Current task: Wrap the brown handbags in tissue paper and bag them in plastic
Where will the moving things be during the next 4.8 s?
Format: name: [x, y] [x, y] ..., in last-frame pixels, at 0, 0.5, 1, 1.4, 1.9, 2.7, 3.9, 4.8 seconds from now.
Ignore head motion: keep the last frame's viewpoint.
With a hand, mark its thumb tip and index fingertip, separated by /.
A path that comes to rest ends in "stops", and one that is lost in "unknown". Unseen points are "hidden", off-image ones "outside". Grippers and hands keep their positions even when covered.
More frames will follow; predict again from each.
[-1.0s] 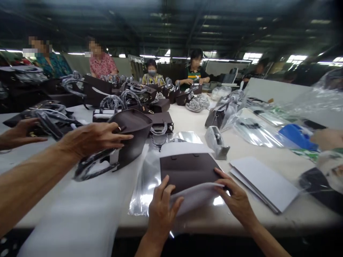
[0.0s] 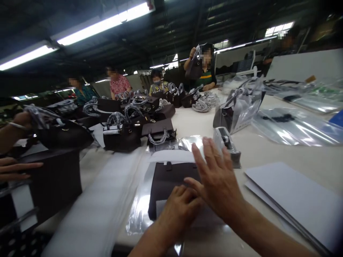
brown handbag: [177, 186] [185, 191] stops
white tissue wrap sheet: [185, 211] [173, 149] [192, 179] [194, 181] [179, 184] stops
left hand: [199, 208]/[202, 199] [196, 209]/[189, 172] [192, 200]/[188, 179] [181, 193]/[190, 168] [167, 179]/[171, 182] [210, 212]/[214, 190] [214, 209]/[220, 203] [212, 216]/[218, 210]
right hand: [191, 175]/[193, 149] [176, 137]/[176, 140] [199, 207]/[191, 201] [196, 206]/[190, 201] [194, 203]/[181, 189] [231, 202]/[225, 187] [219, 188]/[217, 176] [232, 137]/[232, 141]

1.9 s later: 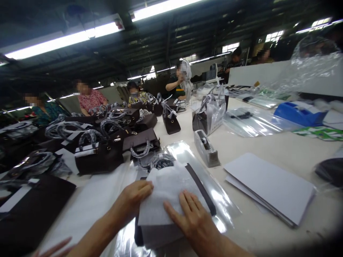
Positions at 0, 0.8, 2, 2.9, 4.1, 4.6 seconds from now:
piece of clear tape: hidden hidden hidden [208, 143] [201, 210] [204, 221]
left hand: [151, 195]/[156, 197] [197, 218]/[198, 194] [199, 214]/[205, 205] [199, 222]/[204, 214] [195, 229]/[203, 221] [198, 226]/[202, 221]
right hand: [181, 213]/[167, 202] [213, 203]/[206, 189] [202, 191]/[200, 179] [208, 139]/[209, 142] [198, 211]/[205, 218] [204, 223]/[208, 212]

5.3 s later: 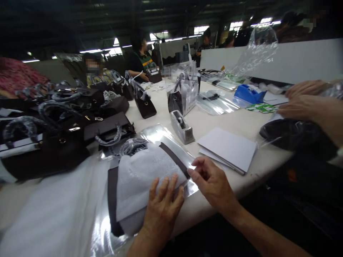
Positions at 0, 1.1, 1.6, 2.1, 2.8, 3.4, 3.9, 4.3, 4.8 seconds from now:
piece of clear tape: hidden hidden hidden hidden [182, 126] [188, 137] [132, 215] [125, 223] [130, 227]
left hand: [177, 197]/[183, 191] [114, 217]/[113, 221] [117, 215]/[120, 213] [122, 227]/[111, 204] [122, 222]/[121, 205] [122, 222]/[124, 204] [120, 228]/[111, 203] [121, 227]/[121, 210] [123, 226]/[129, 212]
right hand: [187, 171]/[189, 168] [131, 207]/[108, 206] [142, 216]/[121, 225] [134, 241]/[120, 236] [181, 120]/[182, 122] [189, 136]/[190, 139] [133, 207]/[145, 205] [128, 217]/[132, 223] [133, 228]/[137, 223]

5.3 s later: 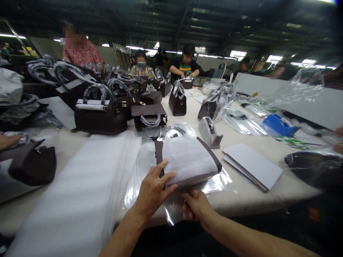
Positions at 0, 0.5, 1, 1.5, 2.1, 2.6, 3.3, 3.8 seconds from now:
brown handbag: [186, 161] [186, 161] [186, 161] [190, 148] [146, 139] [131, 134] [133, 132] [133, 132]
white tissue wrap sheet: [188, 160] [188, 160] [188, 160] [188, 147] [137, 141] [127, 134] [129, 132] [129, 132]
clear plastic bag: [177, 168] [177, 168] [177, 168] [177, 168] [177, 168] [177, 168] [180, 160] [184, 160]
left hand: [174, 185]/[175, 174] [167, 184]/[174, 171] [167, 185]/[173, 175] [148, 192]/[153, 179] [193, 215]/[188, 193] [171, 183]/[172, 186] [167, 172]/[165, 178] [168, 169]/[164, 169]
right hand: [184, 194]/[185, 201] [178, 193]/[173, 192] [176, 125]/[171, 117] [186, 110]/[188, 109] [137, 93]/[144, 96] [131, 104]/[132, 90] [195, 167]/[196, 170] [199, 158]/[200, 160]

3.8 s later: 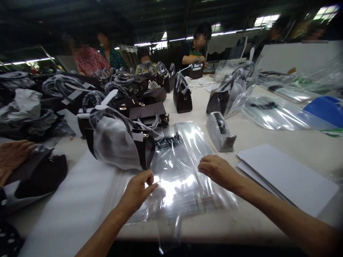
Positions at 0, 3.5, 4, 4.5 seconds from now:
brown handbag: [121, 141] [133, 130] [191, 226] [192, 212]
white tissue wrap sheet: [115, 143] [128, 129] [191, 228] [196, 210]
clear plastic bag: [180, 171] [183, 182] [181, 174] [180, 164]
left hand: [159, 184]/[154, 185] [183, 194]/[181, 179] unknown
right hand: [199, 170]/[201, 172] [143, 99]/[159, 100] outside [259, 255]/outside

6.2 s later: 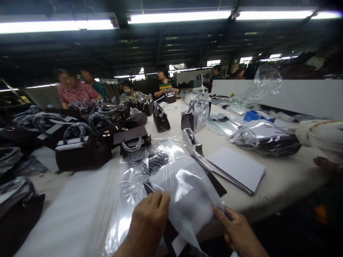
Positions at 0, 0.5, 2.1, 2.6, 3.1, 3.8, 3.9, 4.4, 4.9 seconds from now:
brown handbag: [185, 198] [181, 186] [146, 205] [151, 192] [156, 182] [153, 168] stops
white tissue wrap sheet: [188, 196] [183, 182] [145, 203] [151, 189] [156, 178] [154, 165] stops
clear plastic bag: [174, 178] [179, 182] [154, 190] [145, 193] [158, 182] [154, 172] stops
white card sheet: [237, 168] [237, 168] [237, 168] [237, 168] [237, 168] [237, 168] [237, 168] [234, 166] [183, 217]
left hand: [163, 199]/[168, 199] [218, 212]/[215, 208] [200, 187]/[196, 175] [206, 180]/[204, 185] [191, 207]/[178, 171] [169, 186]/[170, 178] [169, 188]/[170, 180] [169, 191]/[170, 187] [149, 184]/[154, 180]
right hand: [213, 207]/[210, 212] [207, 196]/[206, 201] [182, 208]/[181, 212] unknown

